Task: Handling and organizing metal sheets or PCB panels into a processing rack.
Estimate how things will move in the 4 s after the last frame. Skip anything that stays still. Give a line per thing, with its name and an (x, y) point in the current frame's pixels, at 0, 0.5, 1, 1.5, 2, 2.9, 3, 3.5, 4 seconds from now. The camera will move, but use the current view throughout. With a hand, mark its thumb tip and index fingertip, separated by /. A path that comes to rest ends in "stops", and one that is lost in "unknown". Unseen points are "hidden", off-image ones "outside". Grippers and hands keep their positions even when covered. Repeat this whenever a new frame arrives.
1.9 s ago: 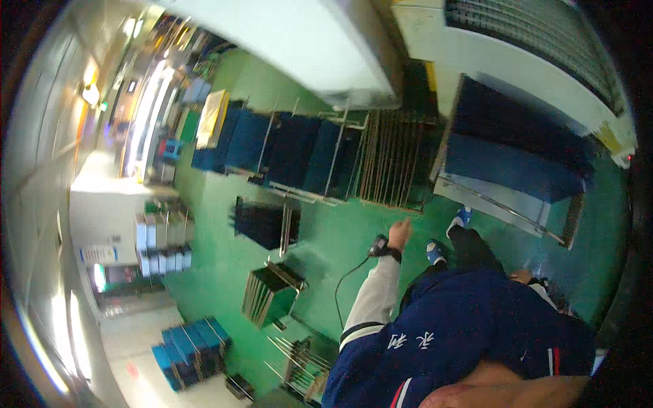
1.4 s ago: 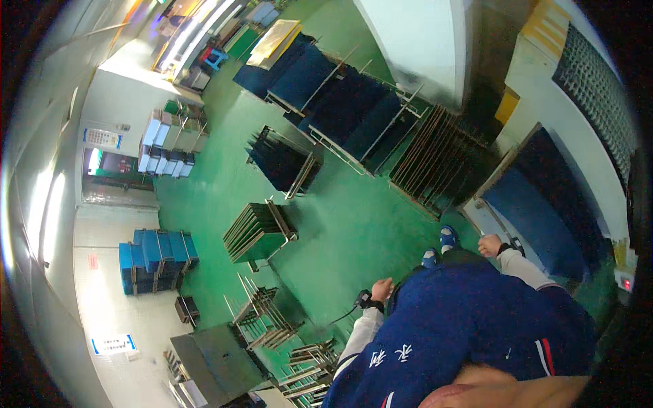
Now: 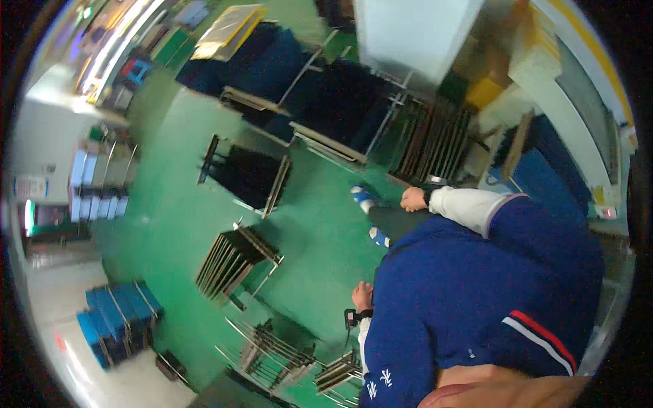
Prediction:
left hand: (363, 283)/(363, 283) (330, 270)/(327, 268) (301, 221)/(305, 224) (264, 223)/(268, 224) (265, 239)/(269, 241) (269, 237)/(272, 239) (271, 237)/(274, 239) (281, 220)/(284, 223) (296, 208)/(297, 213)
right hand: (402, 206)/(406, 209) (369, 186)/(375, 190) (381, 184)/(386, 185) (358, 196)/(363, 198) (319, 191)/(323, 195) (322, 200)/(327, 203) (326, 200)/(330, 203) (361, 206)/(364, 211) (384, 196)/(386, 201)

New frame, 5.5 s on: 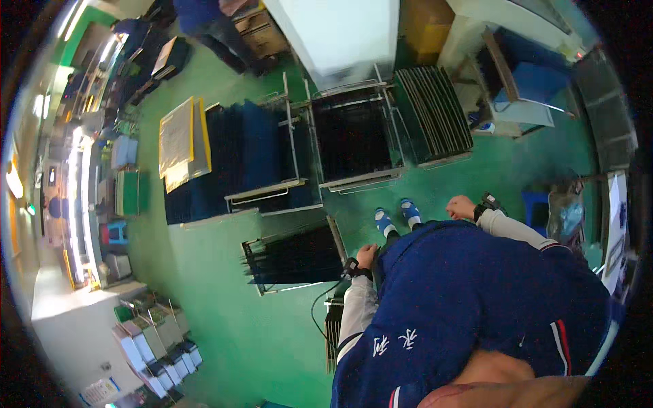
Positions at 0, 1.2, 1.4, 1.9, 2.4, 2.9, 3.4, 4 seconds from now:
left hand: (376, 243)/(375, 247) (408, 232)/(401, 233) (416, 223)/(410, 223) (423, 207)/(415, 209) (427, 191)/(425, 191) (438, 179)/(436, 177) (433, 182)/(430, 183) (464, 166)/(460, 169)
right hand: (448, 209)/(451, 214) (495, 210)/(496, 214) (509, 214)/(512, 219) (495, 221)/(494, 222) (503, 215)/(504, 217) (503, 206)/(505, 210) (504, 179)/(503, 181) (533, 194)/(535, 194)

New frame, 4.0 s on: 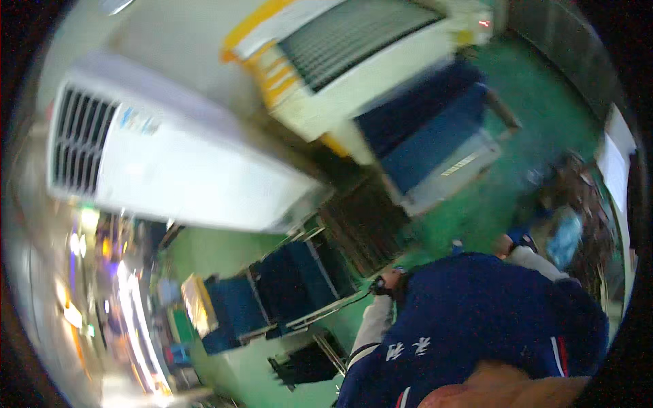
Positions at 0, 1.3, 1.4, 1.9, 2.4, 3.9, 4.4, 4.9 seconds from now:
left hand: (398, 272)/(397, 275) (426, 163)/(415, 141) (427, 162)/(415, 141) (424, 158)/(413, 139) (427, 160)/(411, 146) (433, 165)/(429, 164) (432, 158)/(428, 159) (429, 157)/(423, 156)
right hand: (494, 254)/(497, 253) (452, 137)/(445, 122) (452, 137)/(443, 123) (450, 131)/(444, 120) (448, 129)/(448, 126) (452, 155)/(458, 152) (454, 143)/(454, 140) (447, 144)/(445, 138)

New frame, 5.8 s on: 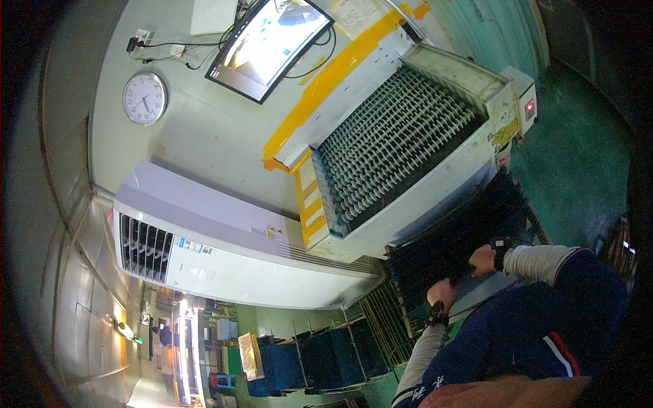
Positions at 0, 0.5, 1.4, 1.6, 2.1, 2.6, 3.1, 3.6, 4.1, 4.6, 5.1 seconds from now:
left hand: (457, 286)/(447, 285) (456, 287)/(447, 285) (456, 286)/(448, 282) (456, 285)/(448, 284) (456, 287)/(448, 283) (457, 287)/(452, 287) (451, 284)/(448, 286) (456, 289)/(454, 290) (464, 304)/(462, 301) (462, 296)/(457, 296) (457, 296)/(454, 295)
right hand: (475, 276)/(479, 267) (475, 277)/(477, 267) (476, 277)/(479, 266) (475, 277)/(477, 265) (474, 275)/(478, 264) (476, 270)/(478, 260) (475, 271)/(475, 263) (479, 272)/(479, 264) (489, 287)/(489, 281) (487, 282)/(485, 277) (484, 281)/(486, 276)

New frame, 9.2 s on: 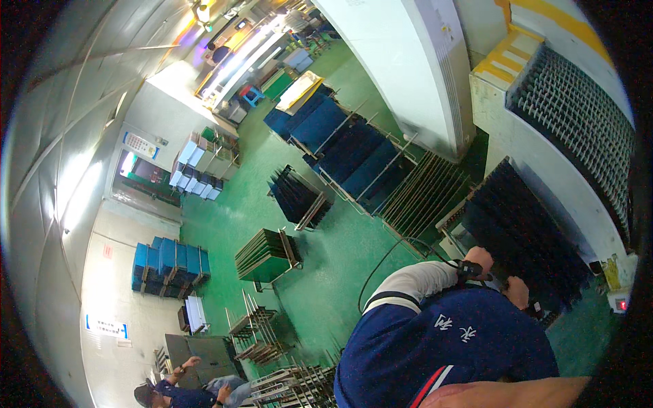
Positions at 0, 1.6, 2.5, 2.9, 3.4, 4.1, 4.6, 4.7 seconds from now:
left hand: (482, 271)/(481, 267) (484, 275)/(480, 267) (491, 272)/(485, 260) (497, 277)/(484, 262) stops
right hand: (504, 292)/(508, 285) (505, 290)/(509, 286) (504, 286)/(507, 280) (500, 287)/(502, 281) (501, 288)/(504, 284) (495, 281)/(499, 279) stops

